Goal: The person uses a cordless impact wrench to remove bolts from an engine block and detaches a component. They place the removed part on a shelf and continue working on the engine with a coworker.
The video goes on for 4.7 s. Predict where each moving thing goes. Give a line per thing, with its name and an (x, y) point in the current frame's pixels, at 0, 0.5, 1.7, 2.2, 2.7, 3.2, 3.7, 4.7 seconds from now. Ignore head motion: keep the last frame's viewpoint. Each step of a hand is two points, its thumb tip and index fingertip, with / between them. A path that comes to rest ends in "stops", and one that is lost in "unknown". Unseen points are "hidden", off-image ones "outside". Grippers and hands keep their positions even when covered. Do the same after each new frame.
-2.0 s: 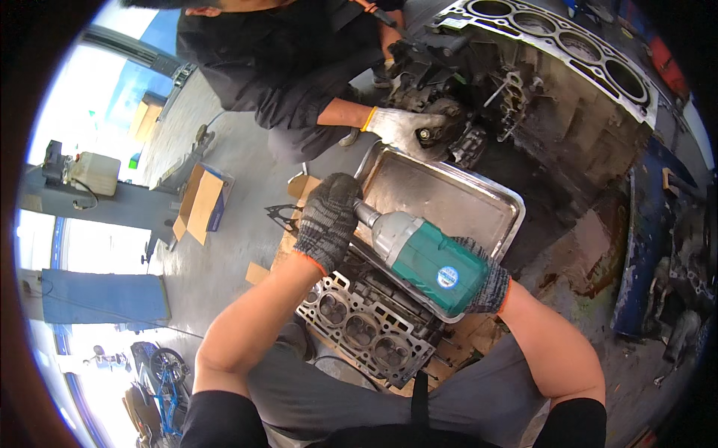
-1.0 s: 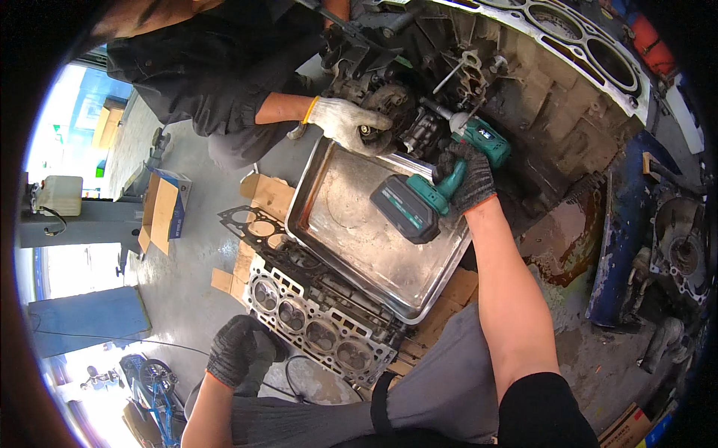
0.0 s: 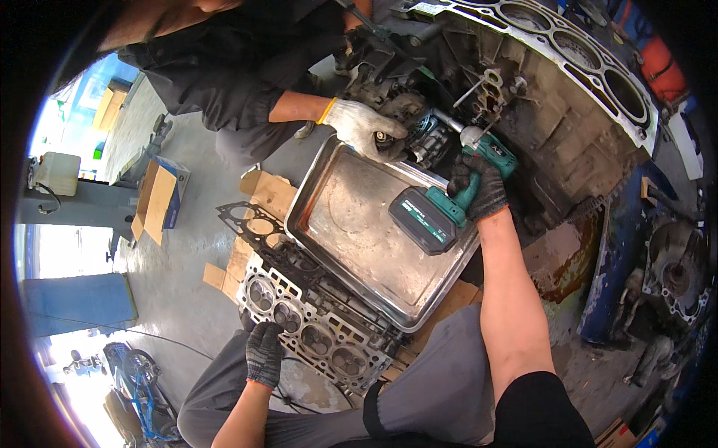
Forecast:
green cordless impact wrench: (466, 188) (473, 186) (480, 259) (451, 274) (493, 276) (462, 242) (429, 244) (460, 249)
left hand: (278, 345)/(279, 331) (282, 349)/(285, 335) (361, 249)/(366, 234) (383, 229)/(392, 225) (436, 101)/(440, 98) (458, 121)/(467, 124) (456, 140)/(463, 141) (462, 138)/(467, 132)
right hand: (465, 157)/(461, 160) (470, 159)/(462, 158) (486, 238)/(460, 225) (455, 270)/(418, 244) (516, 271)/(475, 236) (485, 200)/(445, 196) (456, 202)/(414, 199) (492, 211)/(455, 198)

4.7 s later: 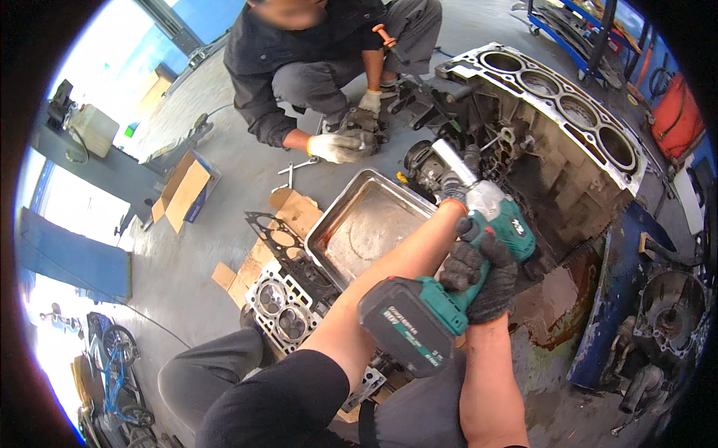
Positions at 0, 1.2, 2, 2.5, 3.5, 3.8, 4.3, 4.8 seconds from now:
green cordless impact wrench: (466, 267) (519, 282) stops
left hand: (478, 188)/(483, 184) (470, 153)/(474, 152) (474, 150)/(475, 147) (484, 157)/(475, 143) (472, 194)/(471, 190) (484, 198)/(491, 190) (484, 188)/(479, 177) (485, 175)/(476, 175)
right hand: (494, 238)/(465, 224) (546, 256)/(526, 236) (544, 258)/(529, 238) (540, 260)/(527, 236) stops

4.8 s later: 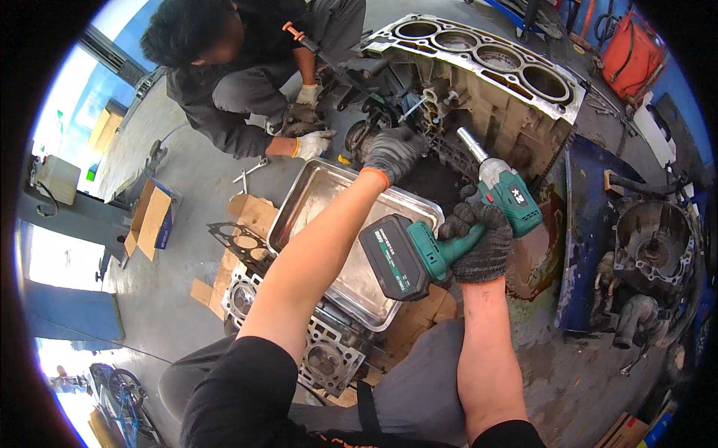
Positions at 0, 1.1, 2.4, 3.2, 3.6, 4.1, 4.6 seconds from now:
left hand: (421, 140)/(414, 142) (418, 145)/(427, 142) (441, 162)/(438, 160) (434, 155)/(433, 145) (435, 145)/(433, 138) (441, 118)/(434, 114) (454, 103)/(429, 91)

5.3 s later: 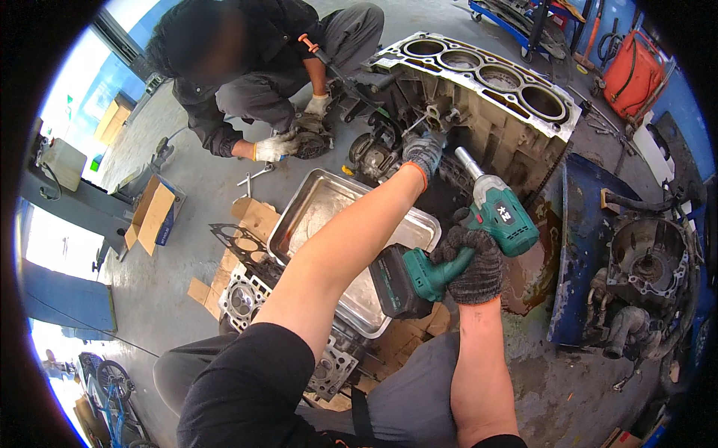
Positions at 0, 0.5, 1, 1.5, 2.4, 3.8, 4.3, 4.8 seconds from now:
green cordless impact wrench: (462, 253) (462, 253) (473, 253) (452, 233) (221, 316) (227, 333) (231, 340) (232, 340)
left hand: (440, 122)/(425, 122) (443, 136)/(437, 130) (445, 114)/(438, 119) (417, 210)/(431, 204) (224, 348)/(215, 305) (229, 364)/(219, 322) (235, 368)/(226, 329) (234, 369)/(226, 328)
right hand: (466, 235)/(457, 214) (465, 234)/(456, 217) (477, 233)/(472, 216) (452, 238)/(437, 223) (470, 110)/(463, 110) (487, 121)/(472, 114) (479, 117)/(465, 115) (479, 112)/(464, 110)

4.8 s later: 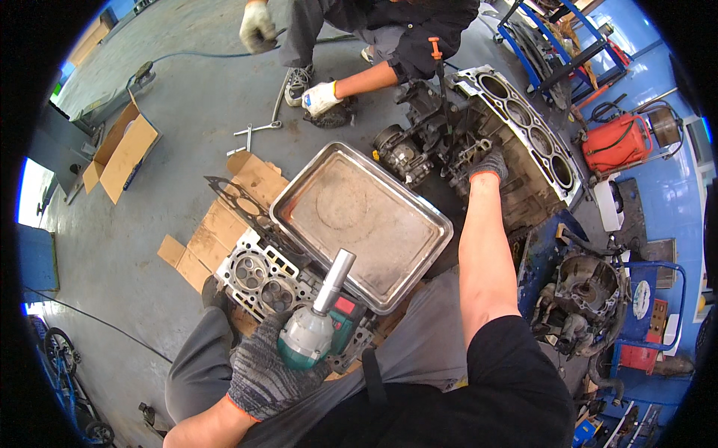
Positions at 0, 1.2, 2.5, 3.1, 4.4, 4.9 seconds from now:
green cordless impact wrench: (314, 332) (321, 331) (308, 327) (304, 332) (239, 246) (318, 265)
rectangular steel tray: (361, 226) (361, 226) (361, 226) (361, 226) (431, 282) (452, 364)
left hand: (323, 362)/(299, 318) (330, 364)/(306, 319) (319, 365)/(288, 320) (314, 368)/(281, 328) (204, 256)/(194, 222) (305, 265)/(282, 226)
right hand: (503, 147)/(491, 140) (478, 151)/(484, 153) (449, 164)/(449, 155) (449, 154)/(449, 152) (482, 323)/(490, 313) (460, 424)/(463, 422)

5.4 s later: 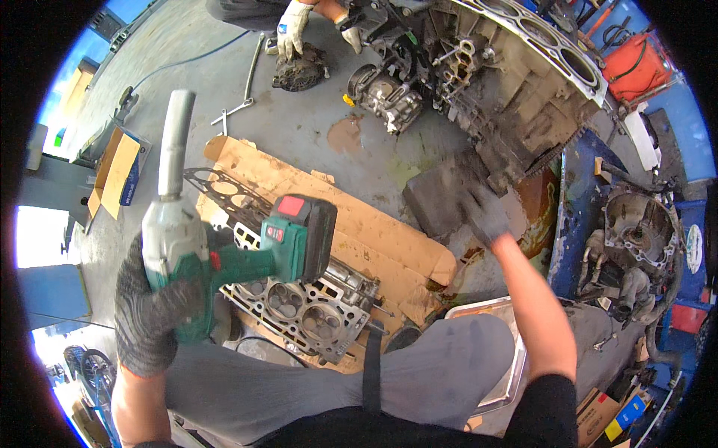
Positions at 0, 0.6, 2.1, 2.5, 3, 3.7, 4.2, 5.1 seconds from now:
green cordless impact wrench: (224, 263) (187, 303) (196, 292) (197, 294) (197, 297) (199, 291) (201, 291) (168, 288)
left hand: (192, 265)/(180, 219) (162, 311)/(158, 294) (171, 304)/(160, 280) (177, 309)/(160, 282) (183, 307)/(165, 280) (181, 302)/(165, 275) (181, 302)/(167, 275) (160, 300)/(142, 268)
right hand: (473, 200)/(472, 194) (447, 80)/(451, 87) (478, 87)/(470, 72) (468, 96)/(463, 78) (473, 87)/(471, 75) (471, 80)/(465, 69) (463, 79)/(457, 70) (457, 69)/(447, 64)

